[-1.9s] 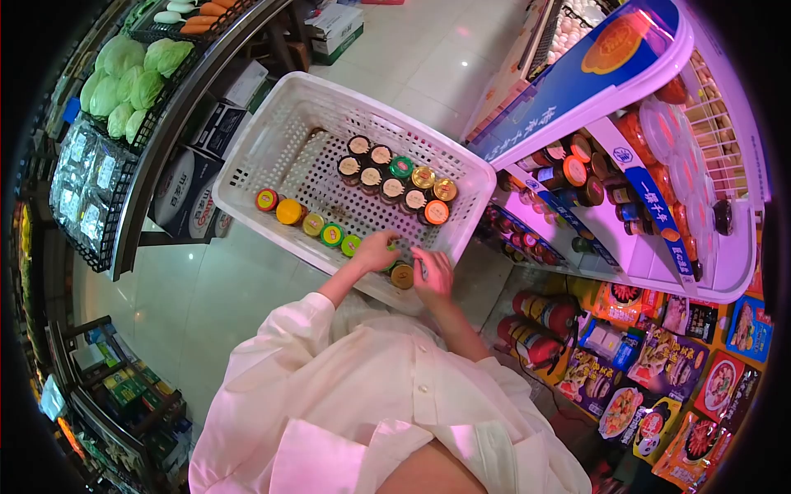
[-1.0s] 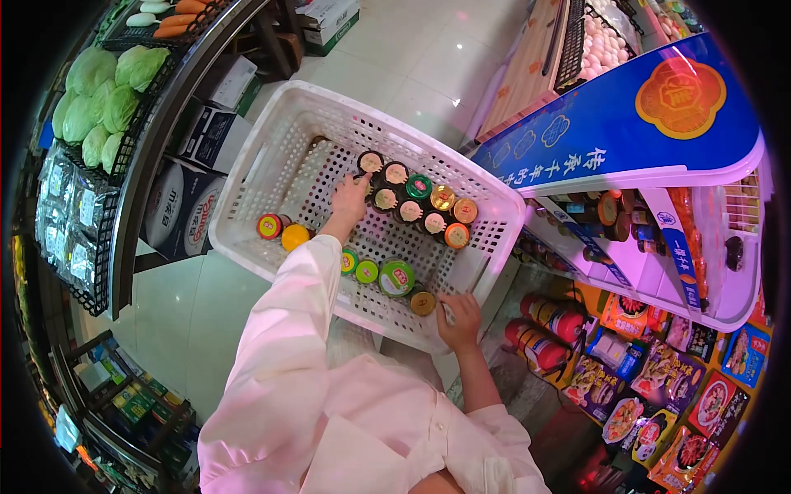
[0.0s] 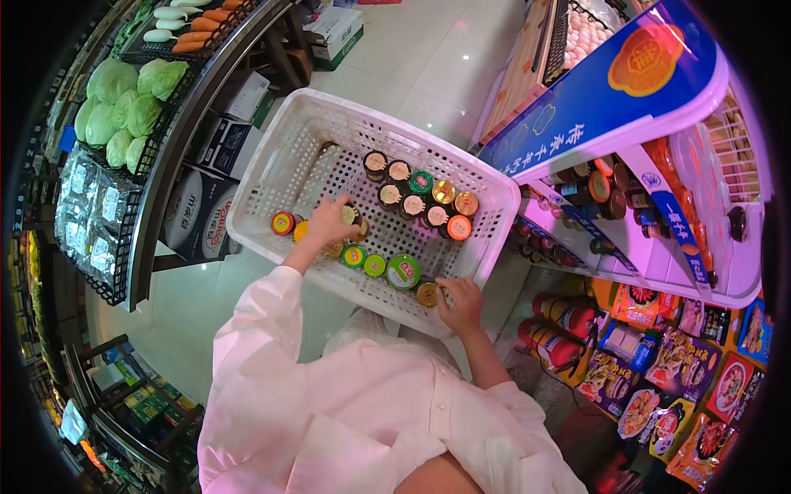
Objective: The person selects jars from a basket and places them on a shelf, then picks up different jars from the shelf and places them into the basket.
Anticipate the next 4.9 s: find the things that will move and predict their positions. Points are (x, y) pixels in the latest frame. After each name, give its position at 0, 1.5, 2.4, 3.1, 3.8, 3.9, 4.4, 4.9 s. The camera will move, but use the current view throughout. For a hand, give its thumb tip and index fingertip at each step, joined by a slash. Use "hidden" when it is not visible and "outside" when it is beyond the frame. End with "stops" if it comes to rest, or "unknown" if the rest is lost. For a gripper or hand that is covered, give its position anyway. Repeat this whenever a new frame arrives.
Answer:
black-lidded chili sauce jar with yellow label: (352, 221) (548, 311) (596, 350) (581, 319) (575, 317) (579, 319) (644, 280) (634, 219)
left hand: (355, 230)/(348, 199) (565, 318)/(546, 274) (570, 348)/(594, 325) (581, 350)/(581, 304) (559, 325)/(561, 288) (564, 326)/(569, 293) (570, 324)/(583, 291) (552, 321)/(556, 292)
right hand: (442, 290)/(441, 281) (533, 327)/(543, 289) (576, 369)/(590, 305) (548, 329)/(592, 297) (563, 330)/(604, 306) (563, 326)/(601, 306) (635, 281)/(656, 275) (626, 219)/(645, 211)

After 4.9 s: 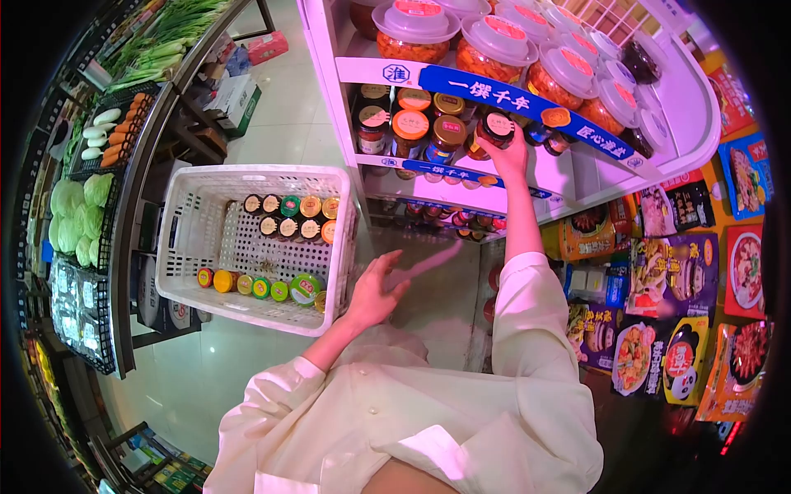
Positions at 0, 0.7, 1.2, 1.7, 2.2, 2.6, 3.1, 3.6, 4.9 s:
black-lidded chili sauce jar with yellow label: (492, 135) (484, 122) (482, 120) (477, 116) stops
black-lidded chili sauce jar with yellow label: (253, 204) (253, 204) (253, 204) (253, 204) (253, 204) (250, 203) (262, 210) (224, 245) (318, 278)
left hand: (406, 284)/(398, 252) (392, 285)/(384, 259) (387, 288)/(380, 263) (365, 285)/(358, 263) (274, 249)/(272, 239) (246, 221)/(244, 201) (254, 216)/(257, 198) (217, 252)/(212, 230) (282, 309)/(277, 229)
right hand: (478, 140)/(505, 120) (469, 126)/(496, 109) (471, 129)/(497, 108) (470, 162)/(494, 146) (300, 285)/(293, 276) (293, 291)/(286, 286) (291, 293)/(285, 286) (290, 295)/(284, 287) (317, 330)/(297, 283)

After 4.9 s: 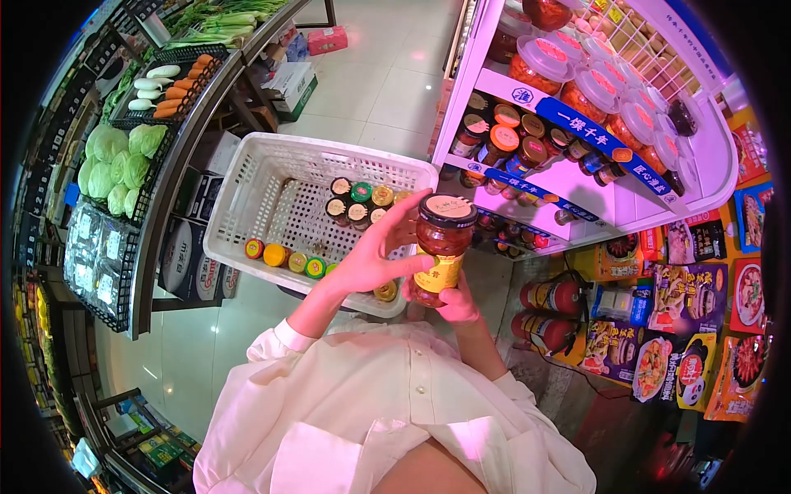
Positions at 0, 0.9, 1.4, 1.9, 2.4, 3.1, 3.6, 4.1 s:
black-lidded chili sauce jar with yellow label: (440, 251) (428, 248) (444, 249) (436, 242) (438, 236) (477, 254) (575, 195) (562, 169)
left hand: (433, 266)/(431, 195) (429, 241)/(421, 208) (430, 236)/(429, 207) (430, 229)/(421, 201) (454, 265)/(433, 210) (470, 279)/(479, 231) (497, 273)/(503, 229) (484, 270)/(484, 241)
right hand: (442, 295)/(416, 253) (436, 282)/(409, 259) (456, 283)/(417, 258) (443, 275)/(416, 252) (415, 277)/(438, 233) (466, 272)/(497, 226) (567, 195)/(599, 185) (553, 167)/(581, 158)

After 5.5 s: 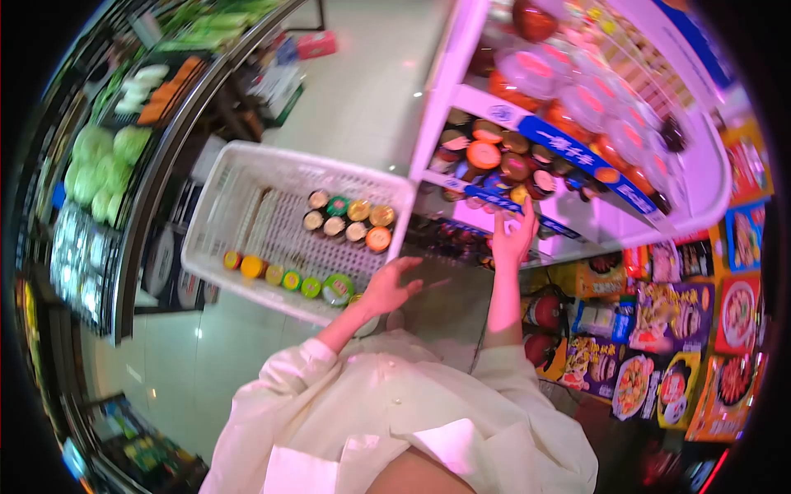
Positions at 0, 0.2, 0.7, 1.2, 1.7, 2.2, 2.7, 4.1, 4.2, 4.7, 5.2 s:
black-lidded chili sauce jar with yellow label: (314, 222) (314, 222) (314, 222) (313, 221) (308, 235) (294, 245) (371, 267) (437, 276) (443, 282) (514, 279) (586, 212)
left hand: (419, 285)/(418, 260) (381, 268)/(378, 252) (304, 235)/(300, 221) (316, 231)/(311, 209) (316, 247)/(307, 224) (282, 251)/(279, 227) (351, 242)/(357, 218) (435, 304)/(434, 247) (438, 306)/(441, 253) (481, 306)/(489, 250) (462, 302)/(467, 271)
right hand: (496, 215)/(526, 197) (395, 267)/(401, 244) (347, 288)/(341, 277) (347, 284)/(342, 277) (346, 286)/(341, 280) (332, 281)/(341, 249) (363, 291)/(370, 254) (436, 310)/(464, 251) (437, 307)/(469, 250) (500, 284)/(534, 257) (577, 207)/(605, 204)

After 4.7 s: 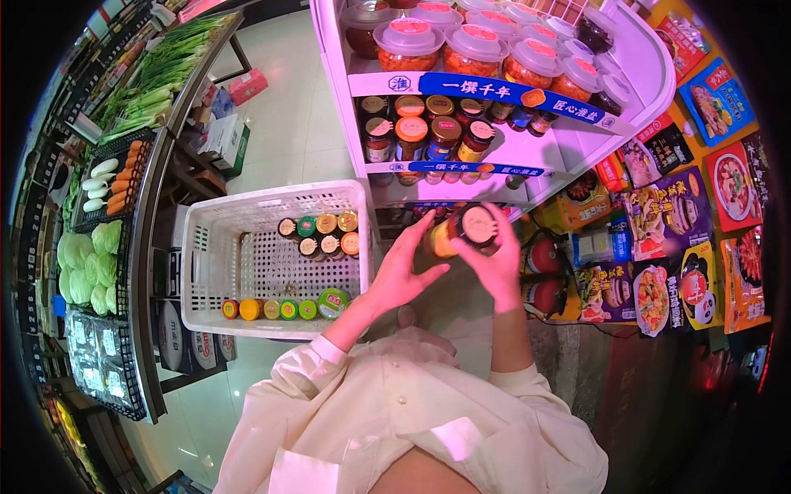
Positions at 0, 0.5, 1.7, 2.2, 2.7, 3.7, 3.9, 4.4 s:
black-lidded chili sauce jar with yellow label: (465, 231) (531, 143) (500, 119) stops
black-lidded chili sauce jar with yellow label: (288, 228) (288, 228) (288, 228) (288, 228) (288, 228) (288, 230) (275, 247) (249, 263)
left hand: (446, 269)/(432, 213) (434, 273)/(429, 242) (419, 267)/(411, 246) (410, 276)/(400, 257) (356, 265)/(349, 251) (289, 242)/(289, 219) (282, 253)/(270, 234) (240, 264)/(238, 248)
right hand: (456, 242)/(482, 204) (521, 142)/(548, 128) (487, 123)/(504, 109) (487, 121)/(504, 108) (381, 272)/(381, 260) (335, 303)/(328, 297) (334, 303)/(327, 297) (312, 294)/(313, 273)

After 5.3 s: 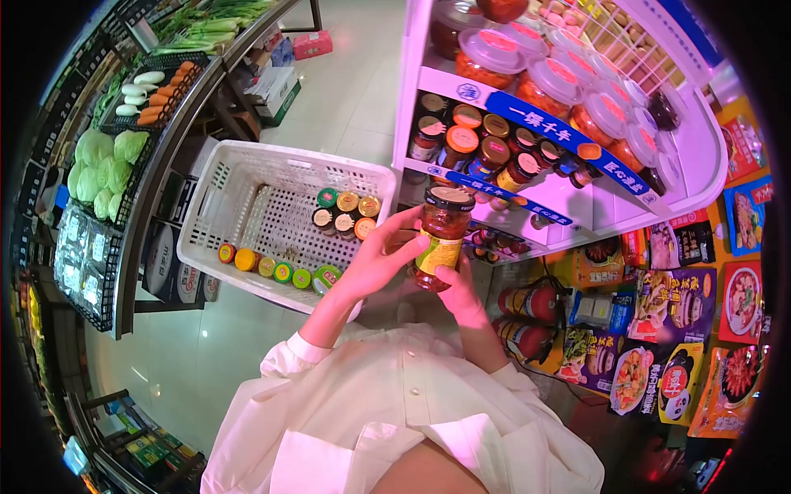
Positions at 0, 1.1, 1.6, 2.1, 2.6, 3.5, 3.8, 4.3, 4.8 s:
black-lidded chili sauce jar with yellow label: (441, 238) (522, 265) (518, 268) (530, 260) (564, 198) (545, 183) stops
left hand: (426, 241)/(422, 208) (530, 269)/(528, 236) (525, 285)/(526, 243) (520, 283)/(531, 234) (489, 276)/(492, 247) (462, 275)/(460, 252) (454, 277)/(454, 255) (397, 255)/(394, 238) (318, 230)/(314, 224)
right hand: (438, 268)/(429, 230) (539, 281)/(533, 254) (550, 280)/(565, 245) (522, 273)/(553, 242) (555, 202)/(584, 186) (539, 185)/(560, 166) (536, 185)/(559, 165) (442, 242)/(443, 232) (330, 275)/(324, 265)

